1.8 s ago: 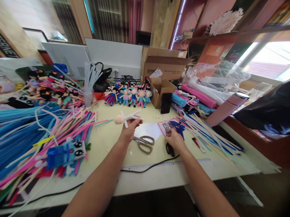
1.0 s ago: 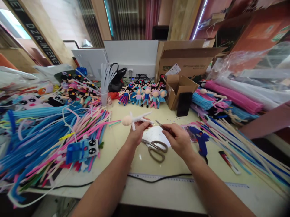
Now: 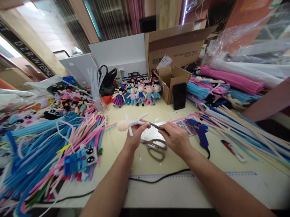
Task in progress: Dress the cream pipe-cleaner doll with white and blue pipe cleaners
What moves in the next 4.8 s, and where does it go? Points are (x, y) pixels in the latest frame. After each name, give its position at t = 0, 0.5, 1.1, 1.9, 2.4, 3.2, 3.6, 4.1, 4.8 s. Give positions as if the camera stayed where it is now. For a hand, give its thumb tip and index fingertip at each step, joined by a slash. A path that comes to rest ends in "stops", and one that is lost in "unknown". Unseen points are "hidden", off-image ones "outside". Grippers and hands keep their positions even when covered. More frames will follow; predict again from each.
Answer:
cream and white pipe-cleaner doll: (131, 124) (132, 125) (133, 124) (131, 124) (138, 125) (141, 127) (140, 127) (139, 126) (141, 123)
black-handled scissors: (157, 127) (158, 128) (171, 146) (174, 142) hidden hidden (182, 153) stops
left hand: (147, 124)/(147, 123) (148, 124)/(148, 123) (149, 124)/(148, 123) (147, 124)/(146, 122) (154, 128)/(153, 126) (157, 129)/(157, 129) (156, 129)/(155, 129) (155, 129)/(155, 130) (154, 131)/(155, 131)
right hand: (160, 130)/(160, 131) (160, 132)/(160, 132) (159, 130)/(161, 132) (166, 128)/(164, 125) (160, 130)/(159, 126) (159, 130)/(160, 133) (159, 132)/(159, 133) (158, 129)/(158, 134) (159, 134)/(159, 138)

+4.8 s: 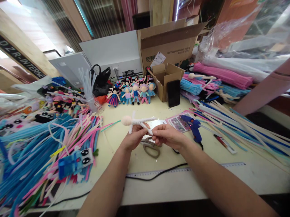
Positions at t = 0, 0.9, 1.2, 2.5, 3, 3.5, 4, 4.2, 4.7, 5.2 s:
cream and white pipe-cleaner doll: (135, 122) (135, 123) (135, 122) (137, 121) (137, 121) (134, 124) (136, 126) (135, 125) (135, 123) (120, 120)
large grey-handled scissors: (150, 146) (150, 146) (150, 146) (150, 146) (150, 146) (150, 146) (150, 146) (150, 146) (150, 146) (148, 140)
left hand: (148, 129)/(149, 129) (150, 128)/(150, 127) (149, 128)/(150, 128) (140, 121)/(144, 121) (144, 125)/(145, 124) (146, 126)/(144, 120) (148, 128)/(147, 122) (148, 128)/(146, 121) (147, 124)/(147, 126) (132, 118)/(135, 120)
right hand: (152, 132)/(153, 136) (152, 130)/(153, 132) (151, 131)/(153, 135) (153, 126)/(152, 127) (151, 130)/(153, 131) (152, 129)/(152, 128) (151, 129)/(153, 131) (152, 127)/(153, 131) (153, 126)/(153, 126) (155, 142)/(150, 137)

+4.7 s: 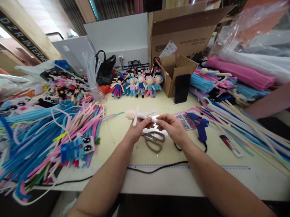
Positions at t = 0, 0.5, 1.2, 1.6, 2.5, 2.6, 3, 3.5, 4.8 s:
cream and white pipe-cleaner doll: (139, 116) (124, 111) (122, 111) (124, 110) (127, 109) stops
large grey-handled scissors: (153, 139) (151, 134) (154, 124) (154, 124) (156, 125) (156, 125) (156, 126) (156, 126) (158, 124)
left hand: (151, 118)/(151, 120) (137, 110)/(139, 113) (135, 110)/(137, 113) (136, 110)/(139, 113) (137, 109)/(139, 114) (138, 110)/(139, 113) (138, 110)/(137, 114) (139, 110)/(138, 115) (136, 109)/(138, 113)
right hand: (158, 120)/(158, 120) (157, 137)/(153, 131) (155, 132)/(153, 118) (156, 130)/(154, 118) (157, 130)/(154, 119) (157, 130)/(154, 119) (157, 131)/(154, 119) (159, 130)/(154, 121) (155, 130)/(156, 119)

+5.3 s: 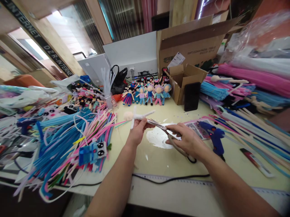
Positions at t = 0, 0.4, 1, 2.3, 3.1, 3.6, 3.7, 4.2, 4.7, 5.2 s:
cream and white pipe-cleaner doll: (136, 117) (137, 117) (138, 117) (151, 121) (147, 119) (145, 119) (146, 119) (153, 123) (147, 121) (142, 121)
large grey-handled scissors: (168, 133) (168, 133) (168, 144) (171, 147) (171, 147) (171, 147) (171, 147) (171, 147) (171, 147) (167, 145)
left hand: (147, 118)/(150, 121) (148, 118)/(150, 121) (148, 118)/(150, 122) (160, 125)/(159, 128) (154, 121)/(155, 125) (153, 122)/(155, 125) (154, 123)/(156, 126) (161, 128)/(162, 124) (153, 121)/(154, 122) (151, 121)/(148, 122)
right hand: (167, 141)/(165, 129) (168, 141)/(165, 131) (172, 146)/(169, 142) (165, 135)/(168, 141) (183, 120)/(186, 126) (175, 129)/(172, 128) (173, 128)/(169, 126) (173, 126)/(173, 128) (175, 128)/(176, 134) (171, 147)/(169, 143)

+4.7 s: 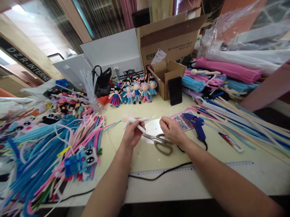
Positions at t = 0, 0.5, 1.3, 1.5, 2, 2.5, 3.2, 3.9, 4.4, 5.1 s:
cream and white pipe-cleaner doll: (134, 121) (128, 121) (123, 123) (123, 123) (124, 123) (124, 124) (122, 121) (124, 123) (123, 123) (123, 119)
large grey-handled scissors: (159, 142) (156, 141) (155, 128) (153, 132) (152, 133) (152, 132) (151, 135) (151, 135) (150, 134) (154, 135)
left hand: (139, 120)/(141, 120) (136, 120)/(135, 121) (138, 120)/(133, 121) (138, 120)/(133, 121) (139, 120)/(134, 121) (139, 120)/(134, 121) (135, 118)/(133, 118) (138, 119)/(135, 119) (137, 119)/(135, 119) (136, 119)/(133, 116)
right hand: (161, 123)/(162, 129) (161, 142)/(158, 138) (151, 130)/(148, 125) (148, 134)/(147, 131) (147, 135)/(147, 132) (147, 132)/(148, 132) (146, 134)/(146, 137) (145, 134)/(146, 134) (146, 134)/(146, 134) (154, 137)/(155, 135)

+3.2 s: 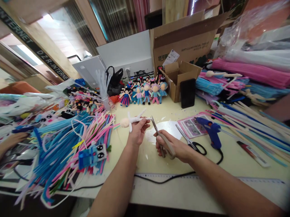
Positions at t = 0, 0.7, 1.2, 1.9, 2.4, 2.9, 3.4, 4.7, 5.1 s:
right hand: (157, 135)/(156, 138) (156, 135)/(156, 135) (156, 136)/(156, 136) (164, 139)/(165, 137) (159, 138)/(158, 137) (158, 140)/(159, 137) (159, 136)/(161, 135) (160, 138)/(160, 139) (160, 137)/(161, 138)

